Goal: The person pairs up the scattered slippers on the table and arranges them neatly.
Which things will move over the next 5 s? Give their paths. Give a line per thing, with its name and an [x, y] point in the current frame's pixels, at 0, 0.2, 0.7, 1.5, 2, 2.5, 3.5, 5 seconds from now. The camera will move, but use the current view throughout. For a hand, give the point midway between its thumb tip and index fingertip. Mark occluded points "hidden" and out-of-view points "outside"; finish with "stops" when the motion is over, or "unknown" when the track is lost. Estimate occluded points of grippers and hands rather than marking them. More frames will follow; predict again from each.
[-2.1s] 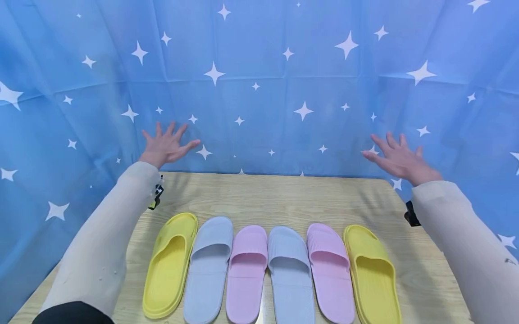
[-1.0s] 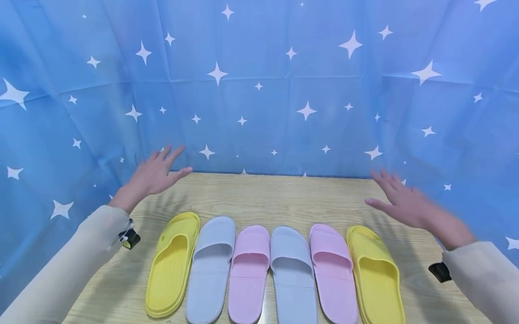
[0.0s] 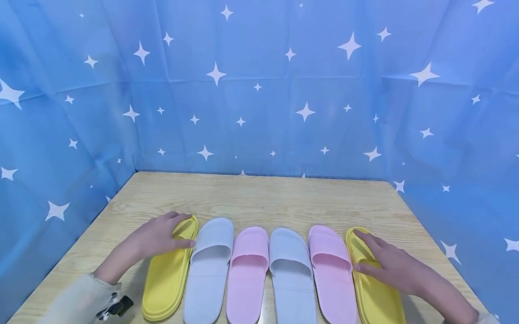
yellow slipper: [169, 266] [169, 266] [169, 265] [170, 260] [170, 260] [170, 260] [171, 259] [180, 216]
yellow slipper: [376, 278] [376, 278] [378, 275] [380, 251] [379, 236] [378, 223] [376, 206] [378, 206]
left hand: [200, 230] [197, 239] [192, 243] [192, 239] [192, 239] [193, 239] [193, 238] [199, 203]
right hand: [360, 248] [360, 257] [363, 254] [368, 232] [373, 220] [374, 208] [377, 194] [377, 199]

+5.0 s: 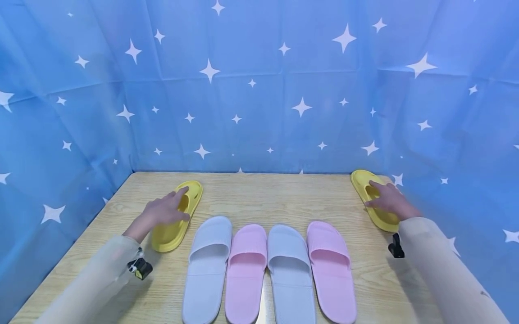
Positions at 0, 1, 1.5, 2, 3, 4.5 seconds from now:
yellow slipper: [177, 216] [185, 203] [195, 200] [205, 198] [235, 197] [266, 195]
left hand: [196, 202] [201, 194] [211, 189] [221, 187] [252, 186] [284, 185]

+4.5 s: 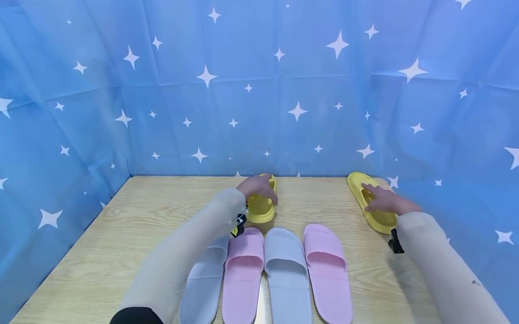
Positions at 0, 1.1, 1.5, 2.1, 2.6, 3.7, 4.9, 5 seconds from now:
yellow slipper: [263, 198] [303, 199] [319, 199] [333, 199] [347, 204] stops
left hand: [280, 187] [320, 189] [334, 189] [347, 192] [355, 198] [332, 193] [278, 209] [272, 217]
right hand: [369, 197] [370, 196] [370, 196] [370, 196] [371, 197] [371, 196] [339, 200] [330, 215]

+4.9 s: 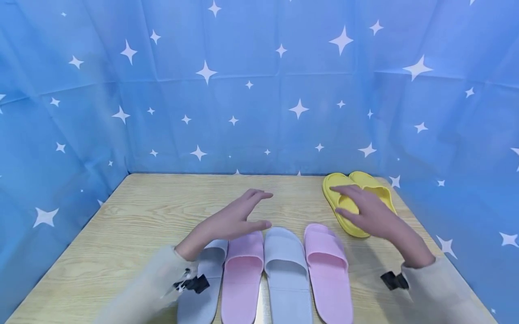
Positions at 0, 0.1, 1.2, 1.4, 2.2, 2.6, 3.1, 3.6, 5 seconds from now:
pink slipper: [242, 274] [242, 274] [242, 274] [244, 275] [245, 272] [245, 266] [245, 262] [245, 258] [246, 239]
pink slipper: [328, 273] [328, 273] [328, 273] [330, 273] [329, 263] [328, 258] [327, 254] [324, 248] [320, 222]
left hand: [279, 209] [273, 218] [264, 292] [262, 292] [263, 287] [262, 281] [262, 277] [262, 271] [263, 251]
right hand: [341, 200] [332, 216] [323, 286] [322, 286] [324, 276] [322, 270] [320, 265] [318, 259] [314, 228]

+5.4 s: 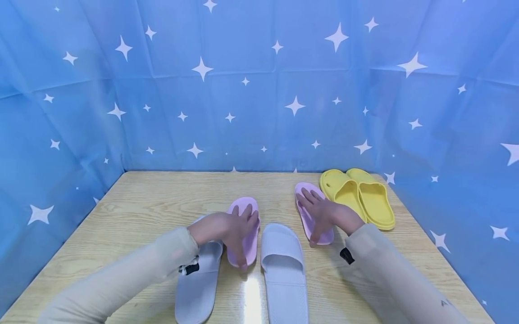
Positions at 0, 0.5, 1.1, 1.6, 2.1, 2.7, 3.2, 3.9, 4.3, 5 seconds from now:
pink slipper: hidden hidden hidden hidden [246, 211] [247, 206] [249, 203] [252, 198] [256, 196] [263, 195]
pink slipper: [315, 213] [313, 209] [312, 204] [310, 200] [310, 198] stops

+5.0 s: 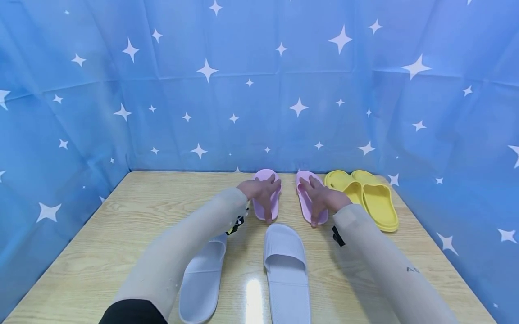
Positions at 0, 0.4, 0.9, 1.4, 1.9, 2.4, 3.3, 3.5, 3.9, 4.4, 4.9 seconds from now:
pink slipper: [266, 195] [270, 195] [276, 195] [279, 195] stops

